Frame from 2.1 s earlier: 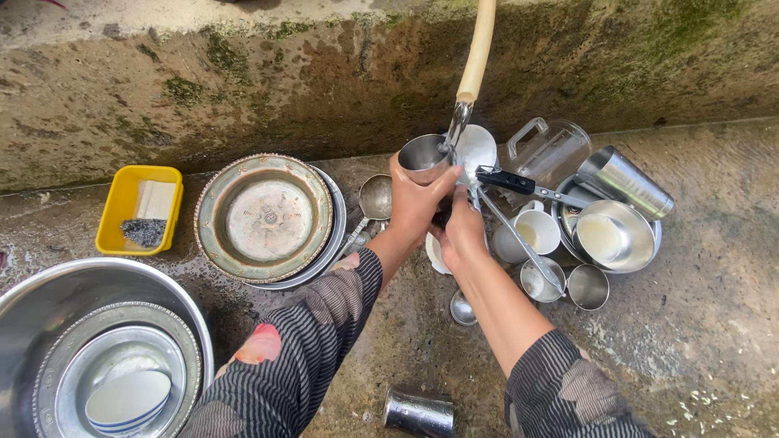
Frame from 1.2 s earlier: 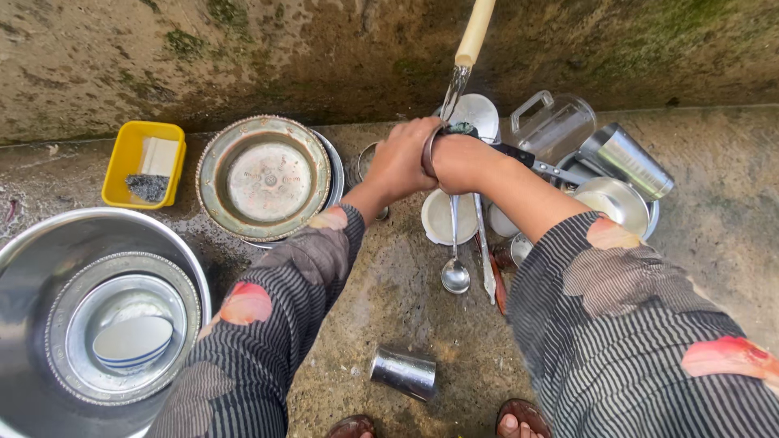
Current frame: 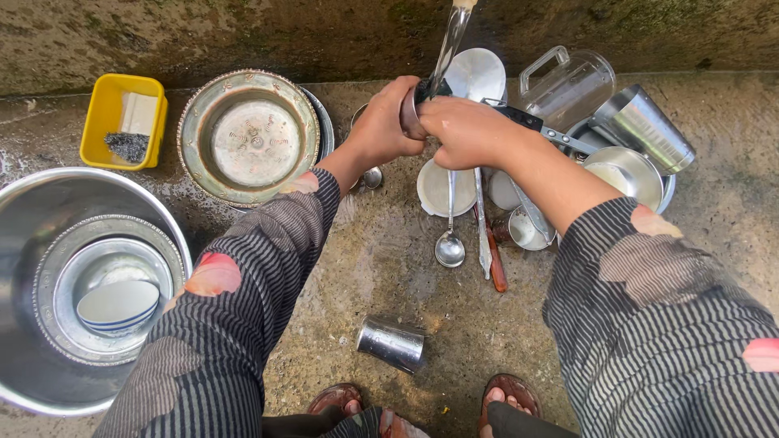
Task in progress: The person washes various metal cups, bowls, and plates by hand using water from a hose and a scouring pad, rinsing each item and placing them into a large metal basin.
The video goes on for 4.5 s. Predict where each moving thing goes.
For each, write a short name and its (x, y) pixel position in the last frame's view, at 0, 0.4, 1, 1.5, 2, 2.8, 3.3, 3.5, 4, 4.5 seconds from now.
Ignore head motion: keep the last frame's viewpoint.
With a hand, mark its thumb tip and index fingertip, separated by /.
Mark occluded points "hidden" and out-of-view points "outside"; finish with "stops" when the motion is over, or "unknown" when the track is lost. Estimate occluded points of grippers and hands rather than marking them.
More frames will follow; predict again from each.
steel tumbler: (409, 116) (424, 111) (424, 114) (415, 131) (426, 105) (434, 108) (444, 101) (424, 114) (440, 94) (430, 94)
dark green scouring pad: (425, 92) (439, 90) (459, 87) (477, 84) (432, 82) (440, 85) (445, 86) (447, 87) (467, 135) (502, 50)
left hand: (422, 145)/(417, 81) (425, 142)/(433, 83) (424, 134)/(442, 78) (434, 101)/(402, 101) (413, 82)/(425, 104) (415, 87)/(422, 106) (409, 73)/(430, 91) (419, 74)/(427, 104) (409, 58)/(419, 86) (445, 126)/(421, 62)
right hand: (440, 149)/(434, 134) (411, 135)/(410, 126) (424, 145)/(423, 137) (496, 35)/(474, 52) (425, 136)/(450, 72) (439, 150)/(464, 70) (429, 129)/(454, 72) (434, 144)/(442, 70) (463, 70)/(438, 95) (479, 45)/(495, 37)

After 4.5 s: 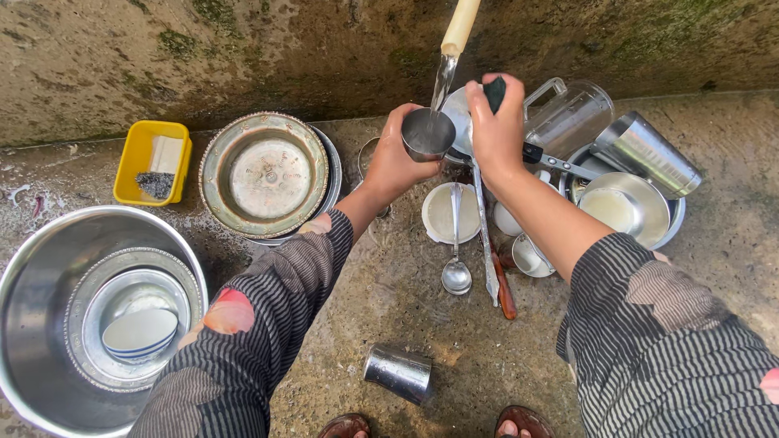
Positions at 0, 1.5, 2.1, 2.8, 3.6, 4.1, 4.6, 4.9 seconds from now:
steel tumbler: (426, 135) (435, 144) (437, 162) (426, 153) (418, 158) (413, 130) (415, 126) (432, 138)
dark green scouring pad: (493, 94) hidden (451, 117) (437, 141) (442, 126) (445, 158) (443, 185) (479, 111)
left hand: (441, 163)/(417, 106) (424, 166)/(447, 121) (416, 126)/(414, 150) (411, 126)/(416, 144) (418, 119)/(437, 135) (441, 118)/(387, 119) (445, 126)/(397, 107) (451, 165)/(413, 118)
right hand: (470, 90)/(486, 82) (417, 176)/(406, 159) (445, 97)/(449, 104) (423, 186)/(442, 138) (425, 118)/(446, 128) (457, 131)/(430, 135) (448, 148)/(431, 160) (496, 70)/(480, 106)

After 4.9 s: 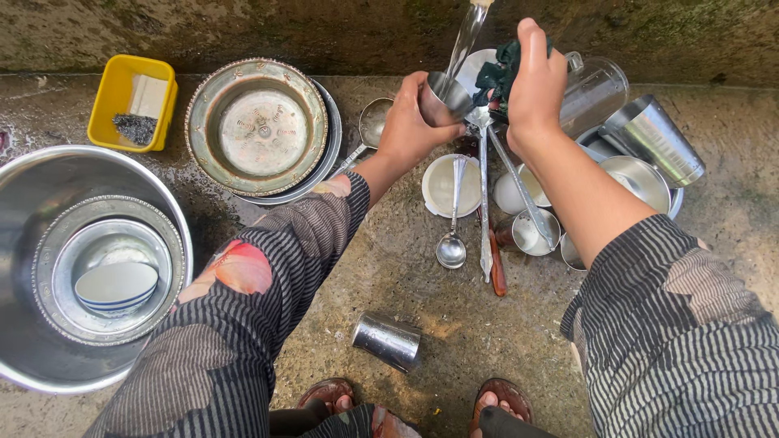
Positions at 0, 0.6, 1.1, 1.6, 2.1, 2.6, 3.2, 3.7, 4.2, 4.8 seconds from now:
steel tumbler: (443, 101) (423, 121) (409, 115) (408, 103) (427, 121) (424, 142) (433, 117) (444, 86) (450, 90) (432, 103)
dark green scouring pad: (499, 73) (445, 96) (427, 98) (421, 78) (439, 88) (457, 97) (436, 87) (457, 153) (491, 115) (459, 123)
left hand: (460, 131)/(425, 76) (440, 152)/(435, 84) (425, 147)/(412, 90) (435, 128)/(409, 72) (432, 153)/(442, 88) (459, 128)/(411, 78) (420, 78)/(428, 113) (458, 108)/(422, 82) (459, 116)/(423, 62) (388, 102)/(376, 79)
right hand: (524, 28)/(500, 69) (441, 156)/(440, 144) (416, 117)/(421, 108) (415, 115)/(423, 109) (428, 154)/(428, 143) (467, 41)/(450, 68) (421, 144)/(454, 91) (475, 100)/(450, 124) (481, 120)/(496, 106) (468, 128)/(450, 104)

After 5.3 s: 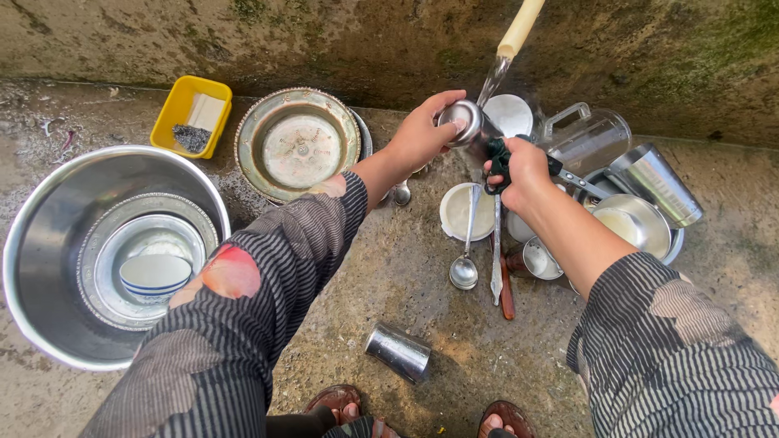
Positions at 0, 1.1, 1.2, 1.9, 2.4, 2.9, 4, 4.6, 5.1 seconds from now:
steel tumbler: (470, 131) (183, 241) (186, 238) (179, 239) stops
steel tumbler: (398, 353) (398, 353) (398, 353) (423, 321) (485, 120) (467, 133) (494, 126) (478, 149) (486, 140)
dark green scouring pad: (497, 165) (219, 266) (267, 258) (449, 267) (511, 115) (484, 141) hidden (498, 120) (511, 108)
left hand: (459, 125)/(462, 96) (139, 242)/(131, 216) (151, 233)/(144, 208) (404, 334)/(422, 297) (496, 151)/(485, 93) (464, 158)/(472, 105) (477, 152)/(513, 106) (474, 113)/(468, 138) (468, 113)/(475, 128)
right hand: (508, 139)/(498, 145) (203, 264)/(198, 249) (252, 258)/(242, 250) (443, 274)/(444, 252) (508, 138)/(516, 95) (499, 127)/(504, 114) (468, 148)/(465, 134) (504, 133)/(517, 117) (481, 158)/(505, 121)

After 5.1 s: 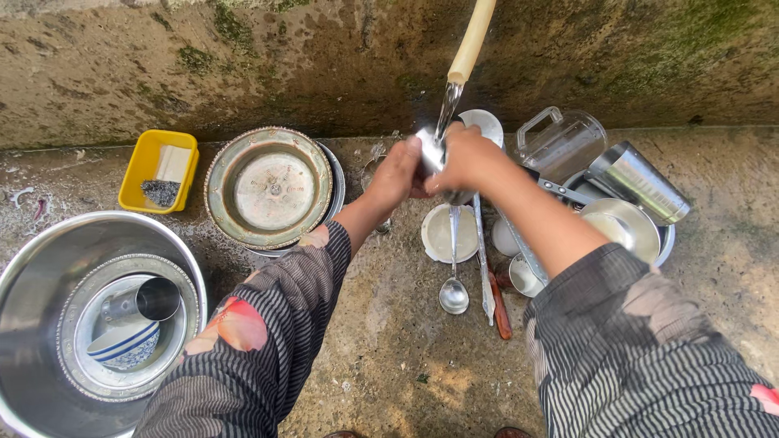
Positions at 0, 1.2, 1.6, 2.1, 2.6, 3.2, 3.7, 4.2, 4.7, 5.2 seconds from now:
steel tumbler: (436, 158) (438, 151) (443, 135) (434, 164) (429, 153) (434, 147) (435, 170) (427, 152) (437, 153) (433, 140)
dark green scouring pad: (455, 123) (448, 138) (463, 182) (451, 112) (447, 160) (456, 126) (474, 113) (467, 120) (460, 127) (454, 133)
left hand: (411, 136)/(424, 147) (414, 120)/(430, 145) (466, 123)/(442, 116) (460, 172)/(438, 123) (437, 176)/(438, 114) (459, 170)/(441, 105) (463, 176)/(435, 123) (434, 178)/(440, 117) (442, 190)/(454, 126) (434, 121)/(422, 121)
right hand: (434, 177)/(452, 136) (420, 181)/(448, 141) (494, 135)/(465, 142) (443, 144)/(456, 119) (459, 175)/(440, 160) (451, 161)/(453, 125) (463, 124)/(471, 99) (450, 185)/(432, 168) (436, 163)/(430, 154) (470, 108)/(476, 110)

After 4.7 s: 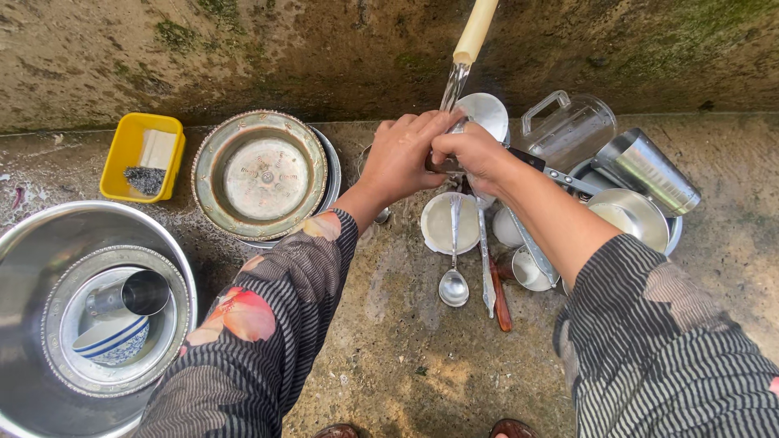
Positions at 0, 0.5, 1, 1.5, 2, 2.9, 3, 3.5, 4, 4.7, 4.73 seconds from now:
steel tumbler: (443, 144) (437, 128) (410, 110) (431, 115) (448, 124) (438, 128) (426, 130) (419, 145) (421, 148) (429, 148) (430, 145)
dark green scouring pad: (462, 113) (455, 120) (436, 107) (470, 117) (493, 120) (439, 140) (433, 142) (436, 144) (439, 145) hidden hidden
left hand: (442, 181)/(457, 112) (435, 106)/(421, 106) (426, 87)/(414, 99) (435, 97)/(441, 111) (465, 154)/(434, 97) (437, 162)/(442, 107) (443, 166)/(435, 106) (433, 172)/(428, 117) (436, 179)/(422, 114) (425, 182)/(437, 126) (426, 178)/(436, 122)
right hand: (437, 151)/(430, 143) (473, 93)/(479, 96) (412, 168)/(444, 111) (442, 146)/(469, 107) (520, 92)/(506, 119) (423, 148)/(425, 141) (423, 144)/(434, 133) (421, 167)/(438, 163) (426, 122)/(437, 126) (421, 181)/(414, 172) (420, 179)/(415, 171)

